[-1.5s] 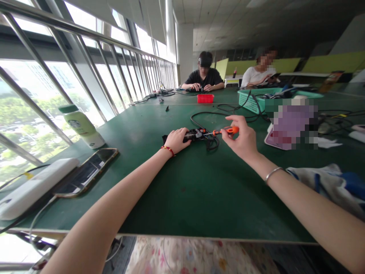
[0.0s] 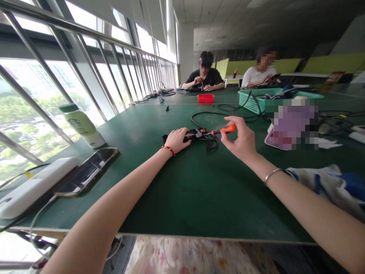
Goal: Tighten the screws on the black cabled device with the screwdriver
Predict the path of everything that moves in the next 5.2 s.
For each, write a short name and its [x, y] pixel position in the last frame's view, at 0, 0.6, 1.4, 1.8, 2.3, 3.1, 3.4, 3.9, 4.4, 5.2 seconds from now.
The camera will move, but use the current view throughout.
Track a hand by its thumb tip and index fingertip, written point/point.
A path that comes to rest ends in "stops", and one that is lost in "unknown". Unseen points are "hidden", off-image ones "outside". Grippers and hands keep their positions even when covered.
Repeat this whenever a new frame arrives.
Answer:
orange-handled screwdriver: [224, 130] [223, 135] [222, 133] [221, 132] [223, 136] [221, 132] [221, 131] [222, 134] [221, 138] [217, 142]
right hand: [224, 133]/[224, 121] [220, 134]/[221, 128] [220, 135]/[220, 126] [220, 136]/[219, 124] [219, 135]/[219, 128] [220, 136]/[219, 125] [221, 134]/[221, 123] [219, 135]/[219, 126] [218, 136]/[218, 132] [214, 144]/[213, 141]

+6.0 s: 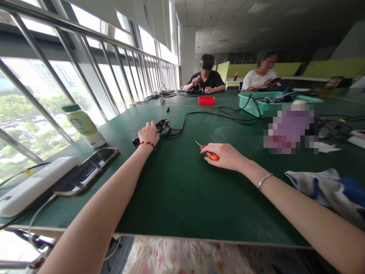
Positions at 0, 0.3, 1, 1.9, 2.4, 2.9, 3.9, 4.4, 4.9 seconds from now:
orange-handled screwdriver: [208, 152] [208, 153] [208, 151] [218, 140] [218, 141] [217, 142] [217, 142] [217, 142] [207, 146]
black cabled device: [153, 132] [129, 129] [139, 127] [194, 138] [195, 138] [195, 137] [194, 138] [195, 137] [187, 137]
left hand: [159, 133]/[155, 127] [135, 130]/[134, 125] [142, 128]/[144, 122] [154, 131]/[155, 123] [151, 132]/[151, 127] [160, 133]/[163, 129] [159, 141]/[163, 145] [192, 145]/[193, 148] [180, 139]/[182, 141]
right hand: [206, 159]/[202, 155] [207, 159]/[202, 155] [206, 156]/[202, 152] [215, 146]/[213, 139] [215, 146]/[213, 138] [215, 147]/[213, 139] [215, 146]/[212, 139] [215, 146]/[212, 139] [206, 151]/[202, 143]

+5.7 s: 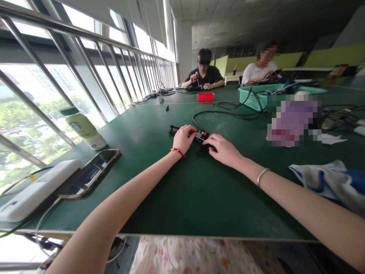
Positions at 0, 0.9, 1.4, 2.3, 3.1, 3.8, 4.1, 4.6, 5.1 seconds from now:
orange-handled screwdriver: [208, 142] [208, 142] [208, 143] [212, 136] [212, 140] stops
left hand: [195, 133]/[196, 134] [193, 133]/[196, 134] [194, 133]/[197, 135] [200, 136]/[200, 137] [202, 134]/[202, 135] stops
right hand: [211, 148]/[203, 145] [210, 149]/[203, 147] [209, 149]/[203, 147] [218, 142]/[210, 135] [215, 144]/[209, 138] stops

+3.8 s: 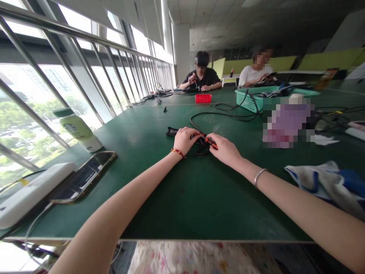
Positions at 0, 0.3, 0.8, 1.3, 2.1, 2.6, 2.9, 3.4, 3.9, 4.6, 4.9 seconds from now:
orange-handled screwdriver: [210, 142] [209, 141] [210, 142] [209, 142] [210, 142] [209, 142] [208, 143] [218, 131] [220, 135] stops
right hand: [213, 147]/[206, 140] [212, 147]/[206, 140] [212, 147]/[206, 141] [212, 147]/[205, 140] [212, 147]/[205, 140] [213, 147]/[206, 140] [212, 152]/[205, 139] [218, 135]/[216, 131] [218, 132]/[217, 135] stops

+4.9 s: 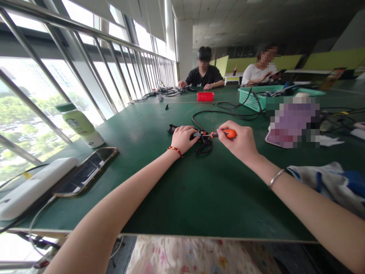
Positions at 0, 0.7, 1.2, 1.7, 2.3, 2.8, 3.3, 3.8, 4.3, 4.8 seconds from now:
orange-handled screwdriver: [222, 134] [219, 130] [214, 127] [214, 130] [222, 124] stops
left hand: [198, 137]/[197, 134] [197, 138]/[198, 133] [196, 139]/[198, 133] [196, 139]/[198, 133] [197, 138]/[198, 133] [200, 139]/[199, 132] [190, 138]/[186, 128] [190, 138]/[185, 132] stops
right hand: [219, 132]/[219, 135] [217, 127]/[215, 129] [212, 121]/[213, 129] [210, 126]/[213, 126] [224, 122]/[225, 117] [229, 121]/[233, 114] [227, 122]/[229, 115] [226, 123]/[229, 113] [225, 124]/[225, 117] [225, 124]/[226, 113]

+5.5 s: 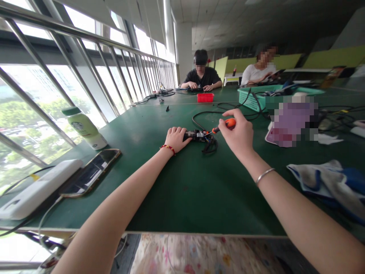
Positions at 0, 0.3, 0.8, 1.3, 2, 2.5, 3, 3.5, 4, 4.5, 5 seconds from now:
right hand: [222, 123]/[223, 119] [224, 123]/[224, 118] [222, 123]/[223, 122] [222, 124]/[223, 121] [221, 126]/[222, 116] [219, 125]/[221, 117] [218, 125]/[219, 118] [217, 127]/[218, 119] [217, 127]/[217, 119] [214, 128]/[215, 123] [213, 129]/[213, 124]

